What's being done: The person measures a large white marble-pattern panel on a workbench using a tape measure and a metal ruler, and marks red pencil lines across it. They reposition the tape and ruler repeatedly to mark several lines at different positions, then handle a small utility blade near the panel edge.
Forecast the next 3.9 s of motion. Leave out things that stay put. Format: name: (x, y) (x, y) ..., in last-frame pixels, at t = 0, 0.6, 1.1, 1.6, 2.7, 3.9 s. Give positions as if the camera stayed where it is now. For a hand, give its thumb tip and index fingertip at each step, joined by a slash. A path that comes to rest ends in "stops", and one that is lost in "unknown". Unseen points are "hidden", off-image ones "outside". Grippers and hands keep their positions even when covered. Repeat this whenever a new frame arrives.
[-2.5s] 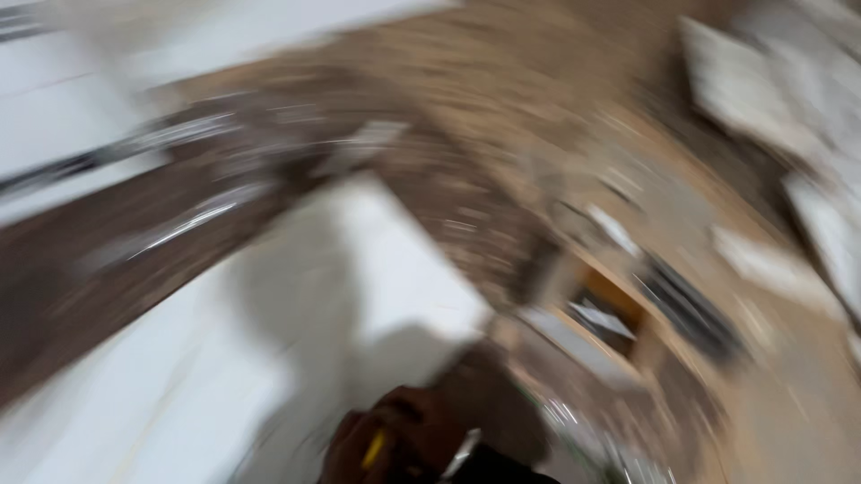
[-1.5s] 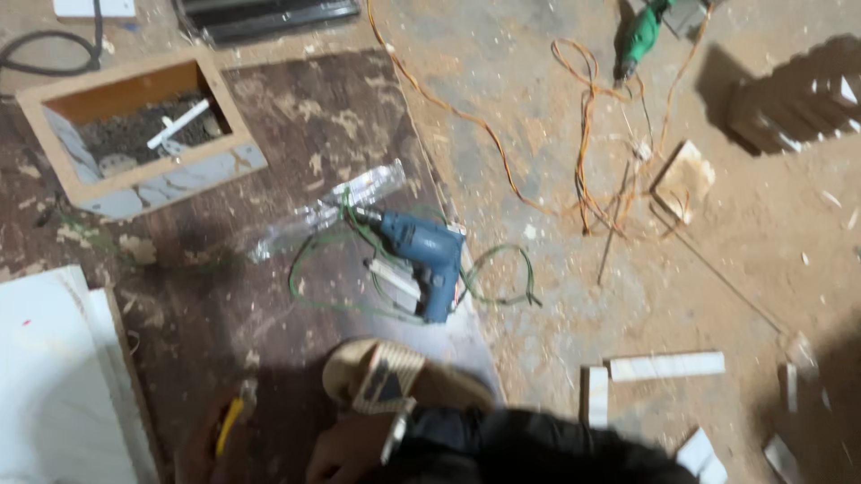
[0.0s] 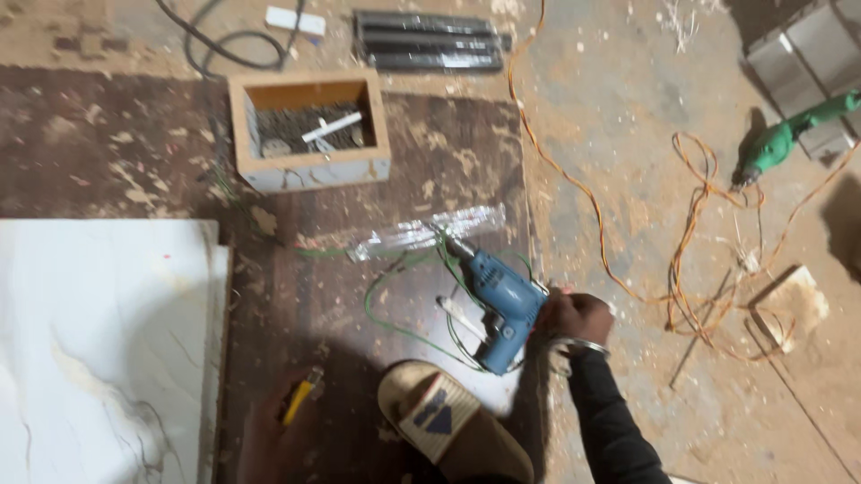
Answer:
yellow tape measure: (299, 398) (196, 373) (191, 373) (165, 413) outside outside
red pencil: hidden (250, 256) (193, 305) (162, 175) (123, 268) (151, 430)
left hand: (316, 396)/(314, 373) (212, 357)/(195, 346) (212, 363)/(177, 339) (159, 395)/(140, 392) outside outside
right hand: (559, 281)/(562, 288) (241, 215)/(228, 212) (176, 342)/(170, 336) (125, 196)/(141, 187) (133, 293)/(122, 304) (125, 480)/(133, 474)

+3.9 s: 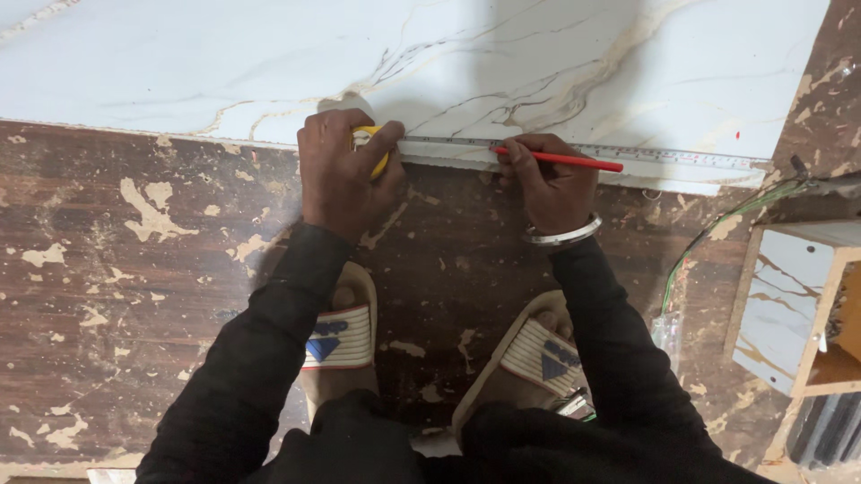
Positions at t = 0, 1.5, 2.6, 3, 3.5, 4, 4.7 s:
yellow tape measure: (370, 148) (371, 150) (258, 136) stops
red pencil: (560, 159) (558, 159) (522, 149) (470, 148) stops
left hand: (392, 153)/(398, 129) (399, 143)/(398, 134) (295, 127)/(291, 108) (289, 137)/(289, 117) (293, 138)/(295, 120) stops
right hand: (507, 123)/(501, 122) (504, 126)/(500, 123) (471, 127)/(464, 123) (419, 129)/(416, 121) stops

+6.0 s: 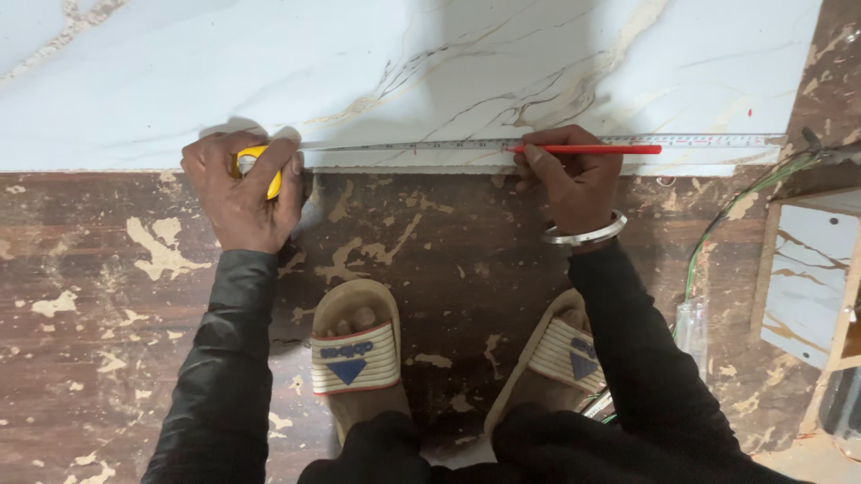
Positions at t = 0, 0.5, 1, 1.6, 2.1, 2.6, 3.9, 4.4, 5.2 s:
red pencil: (588, 149) (554, 154) (562, 155) (536, 163) (535, 160) (536, 162) (585, 202) (735, 181) (706, 183)
left hand: (296, 155)/(295, 150) (293, 155)/(294, 150) (293, 156)/(292, 149) (291, 157)/(293, 147) (292, 157)/(292, 149) (292, 158)/(293, 150) (294, 157)/(295, 141) (290, 149)/(291, 134) (293, 145)/(290, 129)
right hand: (534, 145)/(530, 142) (506, 148)/(499, 143) (513, 147)/(510, 145) (486, 143)/(481, 139) (491, 150)/(489, 147) (487, 146)/(484, 144) (545, 179)/(534, 168) (721, 133)/(719, 109) (689, 151)/(661, 137)

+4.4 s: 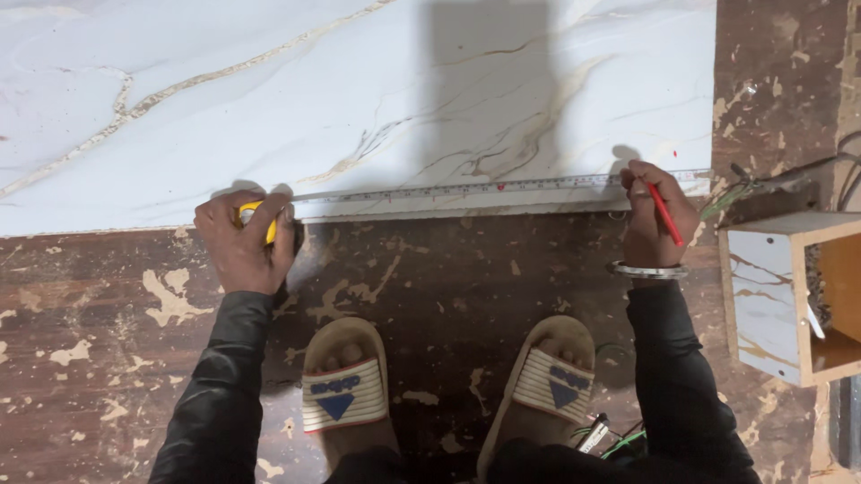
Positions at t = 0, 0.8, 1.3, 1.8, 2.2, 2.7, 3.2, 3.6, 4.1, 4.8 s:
yellow tape measure: (258, 219) (257, 218) (259, 215) (255, 205) (262, 197) (268, 118) (273, 11) outside outside outside
red pencil: (663, 211) (642, 215) (626, 218) (682, 188) (706, 195) (720, 92) (651, 93) (440, 240) (235, 110) (342, 149)
left hand: (286, 208)/(286, 196) (287, 204)/(285, 192) (285, 206)/(282, 191) (285, 211)/(281, 192) (283, 210)/(279, 190) (283, 126)/(276, 108) (295, 2)/outside outside outside outside
right hand: (643, 173)/(639, 154) (621, 189)/(599, 180) (610, 196)/(589, 185) (661, 158)/(684, 144) (660, 155)/(714, 144) (687, 45)/(733, 32) (625, 76)/(662, 25) (413, 251)/(415, 200) (230, 147)/(211, 120) (305, 152)/(312, 123)

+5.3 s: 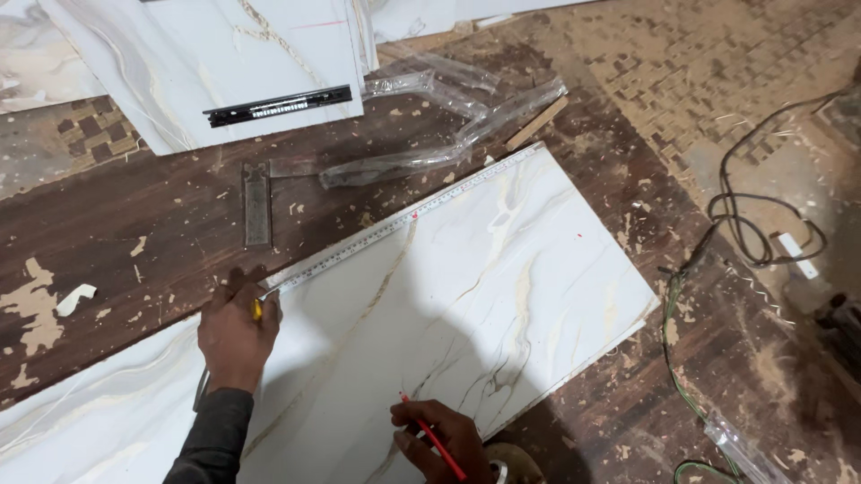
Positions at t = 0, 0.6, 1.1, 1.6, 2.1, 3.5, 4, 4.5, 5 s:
yellow tape measure: (257, 308) (255, 302) (255, 304) (51, 401) (13, 422) (11, 422) (11, 422) outside outside
red pencil: (433, 437) (436, 437) (435, 441) (417, 378) (304, 291) (267, 306) (266, 305) (279, 295) (119, 362)
left hand: (277, 294)/(267, 284) (274, 284)/(261, 269) (274, 289)/(262, 268) (80, 371)/(64, 362) (46, 404)/(39, 385) (49, 406)/(42, 393) (49, 405)/(42, 393) outside outside
right hand: (404, 440)/(399, 417) (405, 438)/(398, 419) (404, 442)/(398, 424) (385, 367)/(374, 359) (289, 268)/(272, 279) (234, 319)/(232, 313) (234, 316)/(232, 312) (254, 314)/(252, 313) (98, 401)/(100, 400)

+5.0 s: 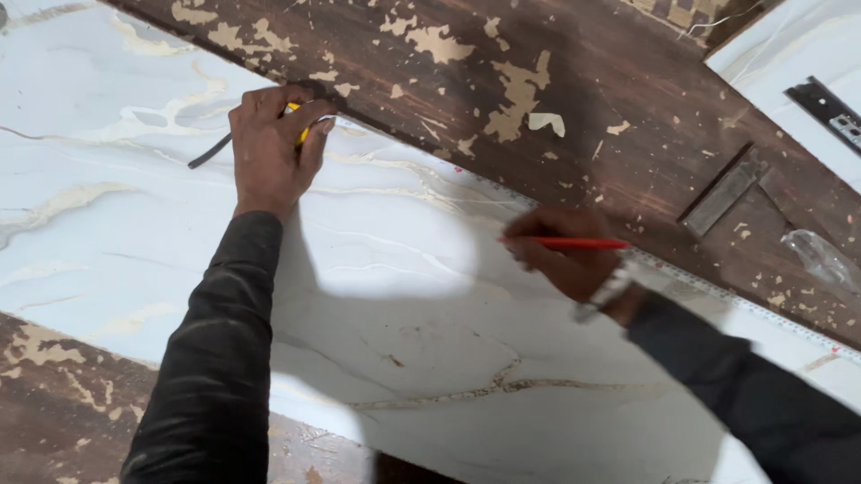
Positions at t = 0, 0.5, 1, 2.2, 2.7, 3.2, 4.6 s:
yellow tape measure: (299, 121) (296, 123) (293, 118) (299, 110) (300, 114) (300, 115) (227, 76)
red pencil: (565, 243) (516, 209) (523, 214) (506, 212) (511, 212) (511, 214) (535, 221)
left hand: (325, 125)/(331, 111) (316, 130)/(322, 120) (312, 133)/(321, 124) (336, 120)/(326, 119) (330, 118)/(323, 119) (331, 119)/(322, 121) (265, 77)/(249, 60)
right hand: (518, 249)/(512, 245) (477, 188)/(478, 183) (481, 193)/(479, 192) (473, 193)/(472, 189) (472, 192)/(472, 189) (471, 193)/(472, 190) (484, 202)/(482, 207)

